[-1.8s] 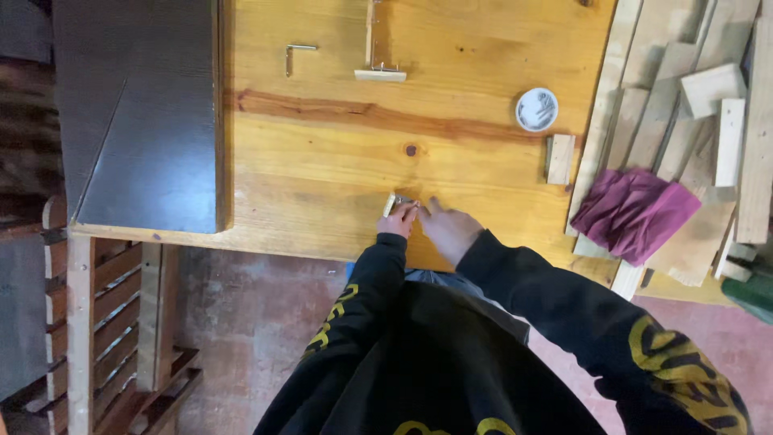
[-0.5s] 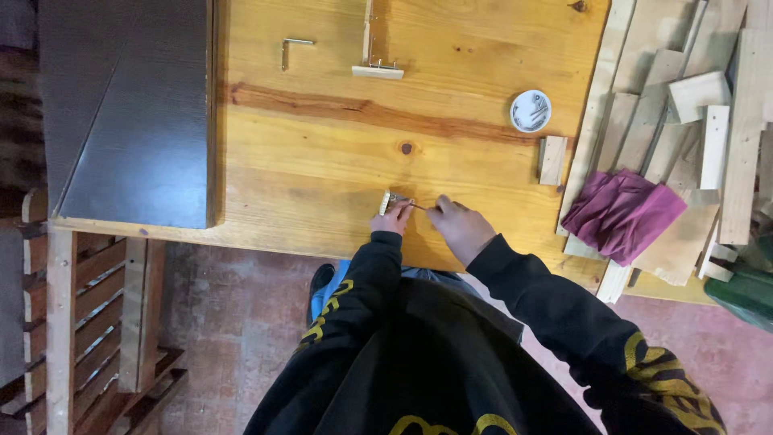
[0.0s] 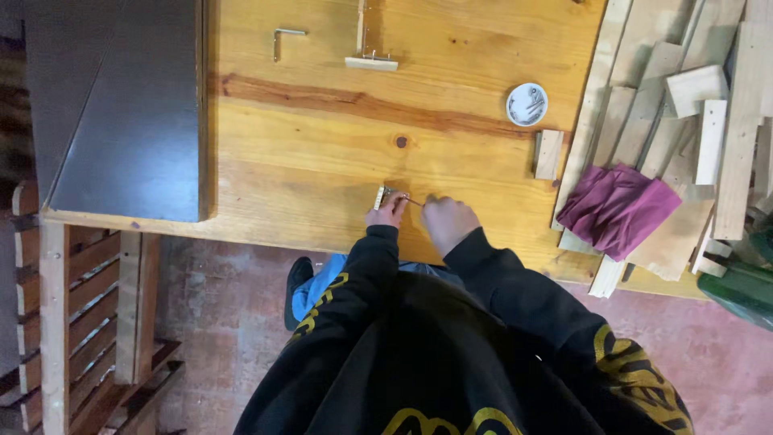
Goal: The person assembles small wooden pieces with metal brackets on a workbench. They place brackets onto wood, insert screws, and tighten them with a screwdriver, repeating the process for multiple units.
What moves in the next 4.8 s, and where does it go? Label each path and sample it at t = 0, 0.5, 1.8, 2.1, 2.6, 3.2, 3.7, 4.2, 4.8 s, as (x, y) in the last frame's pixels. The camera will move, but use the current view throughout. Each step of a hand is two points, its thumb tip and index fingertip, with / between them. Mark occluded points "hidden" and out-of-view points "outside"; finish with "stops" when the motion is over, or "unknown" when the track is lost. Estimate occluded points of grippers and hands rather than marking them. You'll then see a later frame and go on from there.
screwdriver with green and black handle: (422, 205) (421, 207) (419, 206) (422, 200) (416, 203) (420, 197) (414, 192) stops
left hand: (410, 194)/(402, 197) (409, 196)/(406, 191) (410, 193)/(406, 187) (408, 187)/(406, 182) (412, 190)/(406, 202) (409, 188)/(407, 179) (410, 188)/(404, 188) (407, 190)/(406, 180) (409, 188)/(409, 177)
right hand: (434, 215)/(435, 213) (432, 213)/(432, 221) (432, 210)/(430, 221) (433, 206)/(429, 213) (429, 210)/(428, 222) (430, 206)/(435, 212) (426, 202)/(426, 212) (427, 212)/(428, 211) (429, 218)/(419, 188)

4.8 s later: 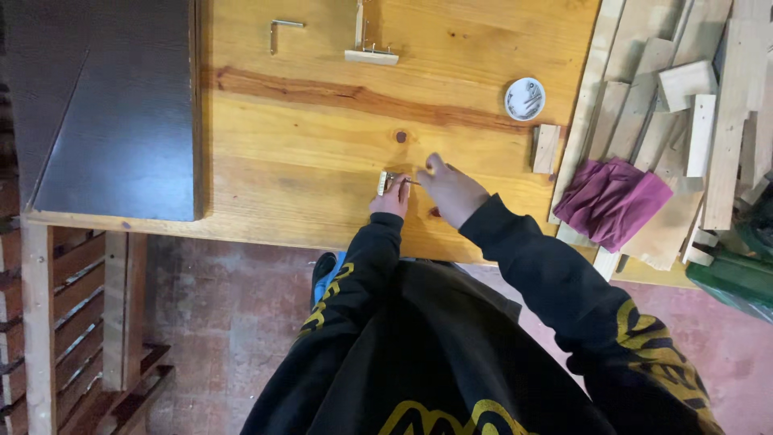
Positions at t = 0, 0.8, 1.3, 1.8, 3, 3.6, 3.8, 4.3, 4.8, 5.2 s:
right hand: (432, 214)/(423, 183) (434, 208)/(429, 202) (435, 210)/(432, 208) (430, 208)/(428, 214) (429, 201)/(426, 199) (432, 208)/(425, 214) (436, 207)/(434, 212) (431, 208)/(435, 204) (431, 216)/(433, 202) (429, 200)/(428, 208)

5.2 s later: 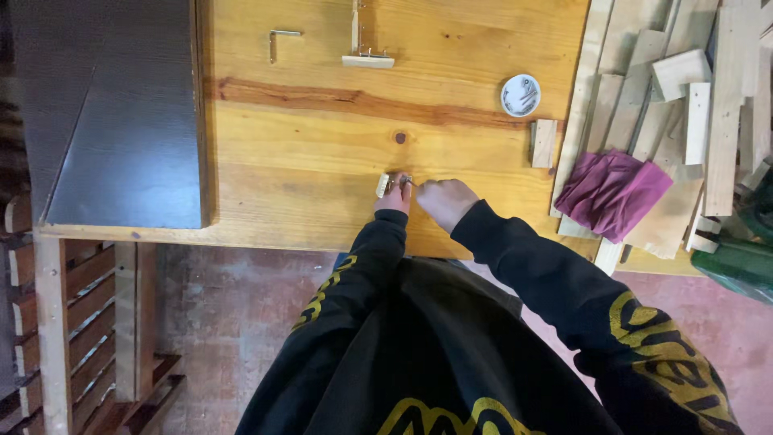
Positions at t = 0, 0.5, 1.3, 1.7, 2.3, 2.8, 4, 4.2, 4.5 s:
screwdriver with green and black handle: (418, 186) (428, 185) (421, 185) (461, 192) (483, 207) stops
left hand: (412, 180)/(404, 168) (412, 181)/(403, 169) (410, 182)/(403, 169) (411, 186)/(404, 171) (378, 233)/(355, 211) (383, 216)/(370, 170) (395, 212)/(380, 186) (399, 193)/(375, 177) (403, 193)/(382, 167)
right hand: (433, 196)/(432, 203) (431, 190)/(443, 195) (441, 195)/(438, 200) (467, 203)/(483, 208) (477, 232)/(494, 226) (527, 133)/(527, 134) (470, 135)/(467, 132) (415, 181)/(415, 178) (401, 183)/(403, 181)

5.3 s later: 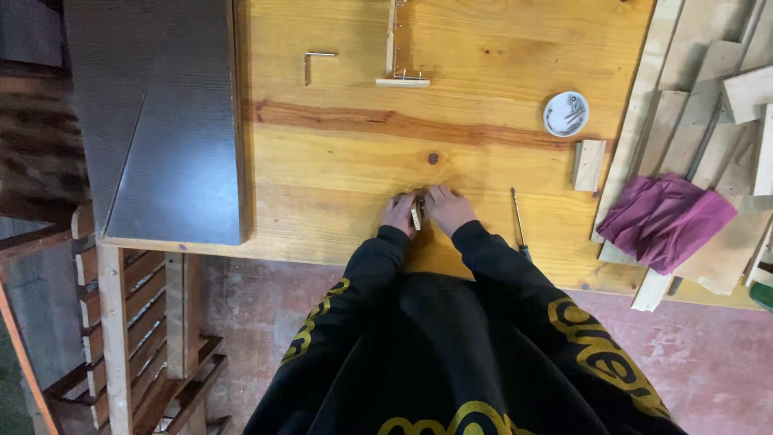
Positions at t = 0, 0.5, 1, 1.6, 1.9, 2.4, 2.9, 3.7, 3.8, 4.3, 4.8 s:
small wooden pieces joined by a metal bracket: (418, 213) (423, 211) (422, 207) (429, 191) stops
screwdriver with green and black handle: (521, 227) (521, 227) (521, 227) (521, 227) (521, 227) (521, 227) (521, 227) (494, 240) (482, 236) (470, 231) (455, 220)
left hand: (418, 217)/(423, 188) (434, 223)/(423, 188) (428, 215)/(412, 183) (432, 208)/(431, 195) (436, 204)/(431, 196) (431, 203)/(429, 196) stops
right hand: (430, 196)/(430, 199) (433, 202)/(431, 197) (433, 202)/(435, 200) (434, 199)/(438, 200) (430, 201)/(442, 197) (432, 200)/(435, 196) (438, 198)/(446, 194) (499, 252)/(506, 245) (489, 250)/(493, 243) (478, 240)/(474, 232) (469, 226)/(464, 230)

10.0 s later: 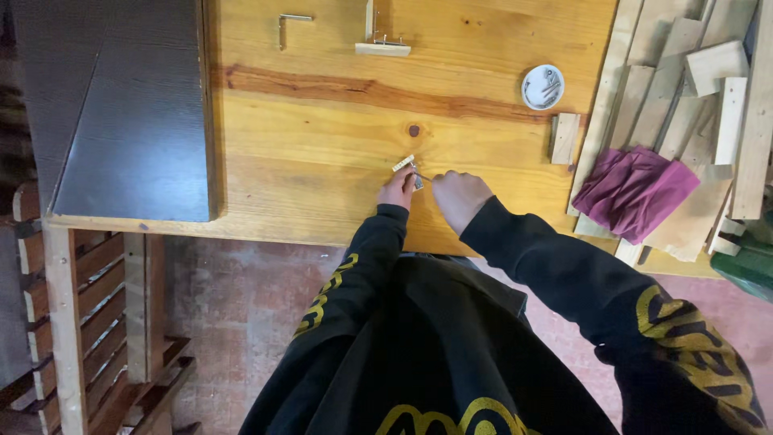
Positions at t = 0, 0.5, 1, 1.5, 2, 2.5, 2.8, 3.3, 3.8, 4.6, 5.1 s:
screwdriver with green and black handle: (431, 180) (431, 178) (428, 173) (425, 170) (428, 171) (433, 175) (432, 184) (421, 168) (430, 171) (435, 163) (445, 172)
right hand: (447, 197)/(447, 196) (450, 197)/(448, 189) (445, 192)/(444, 187) (440, 201)/(426, 164) (450, 206)/(433, 164) (447, 199)/(443, 178) (442, 206)/(437, 192) (447, 202)/(440, 174) (428, 181)/(444, 171) (431, 186)/(431, 163) (443, 179)/(464, 180)

